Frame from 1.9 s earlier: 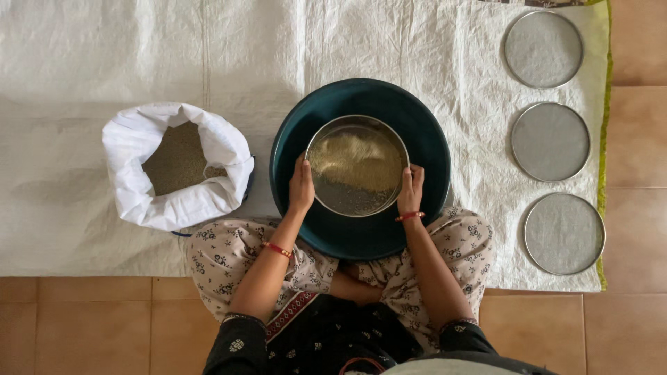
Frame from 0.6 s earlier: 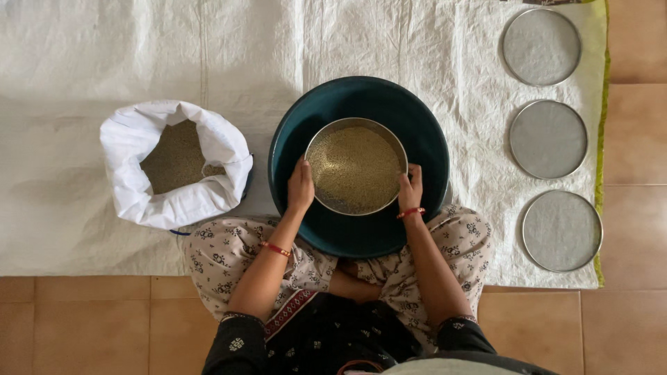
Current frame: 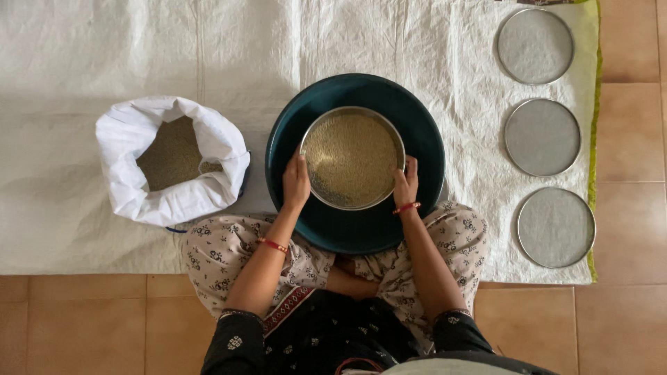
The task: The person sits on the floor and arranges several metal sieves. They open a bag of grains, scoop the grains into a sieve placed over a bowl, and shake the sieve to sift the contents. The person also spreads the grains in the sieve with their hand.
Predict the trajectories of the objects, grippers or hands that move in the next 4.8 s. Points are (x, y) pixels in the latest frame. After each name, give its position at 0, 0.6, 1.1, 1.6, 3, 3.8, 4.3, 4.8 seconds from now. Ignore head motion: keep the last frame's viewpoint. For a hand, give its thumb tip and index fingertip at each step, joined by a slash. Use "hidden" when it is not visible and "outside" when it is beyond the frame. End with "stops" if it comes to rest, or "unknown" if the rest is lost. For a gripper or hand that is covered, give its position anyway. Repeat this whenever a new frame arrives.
deep round metal sieve with grains: (352, 158) (353, 162) (351, 167) (361, 162) (356, 167) (358, 173) (357, 173) (317, 137)
left hand: (301, 158)/(301, 146) (300, 160)/(302, 147) (303, 161)/(303, 152) (310, 165)/(308, 146) (311, 163)/(298, 144) (314, 168)/(306, 148) (311, 169)/(306, 152) (274, 161)/(287, 153)
right hand: (398, 172)/(401, 160) (398, 175)/(401, 164) (396, 179)/(397, 170) (417, 166)/(411, 162) (400, 179)/(405, 165) (405, 179)/(408, 160) (402, 178)/(405, 158) (434, 160)/(418, 144)

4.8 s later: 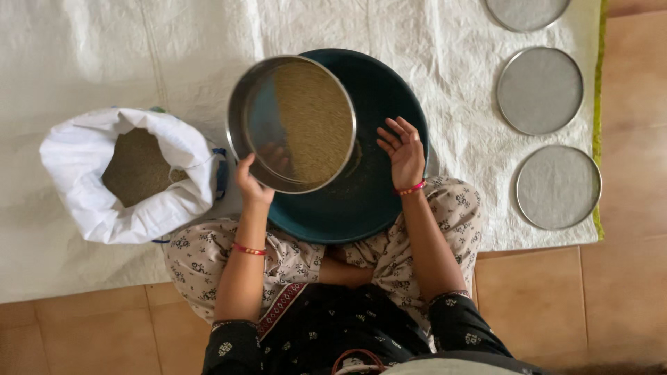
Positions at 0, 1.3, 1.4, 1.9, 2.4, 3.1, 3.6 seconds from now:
deep round metal sieve with grains: (292, 124) (241, 132) (247, 133) (322, 147) (350, 136) (304, 140) (335, 135)
left hand: (249, 155)/(263, 144) (199, 173)/(206, 152) (204, 173)/(211, 153) (270, 161)/(270, 147) (280, 158)/(290, 136) (244, 149)/(262, 132) (260, 154)/(275, 133)
right hand: (416, 134)/(399, 118) (408, 134)/(394, 132) (406, 135)/(390, 132) (386, 144)/(376, 124) (408, 138)/(398, 113) (389, 153)/(371, 126) (411, 139)/(389, 114)

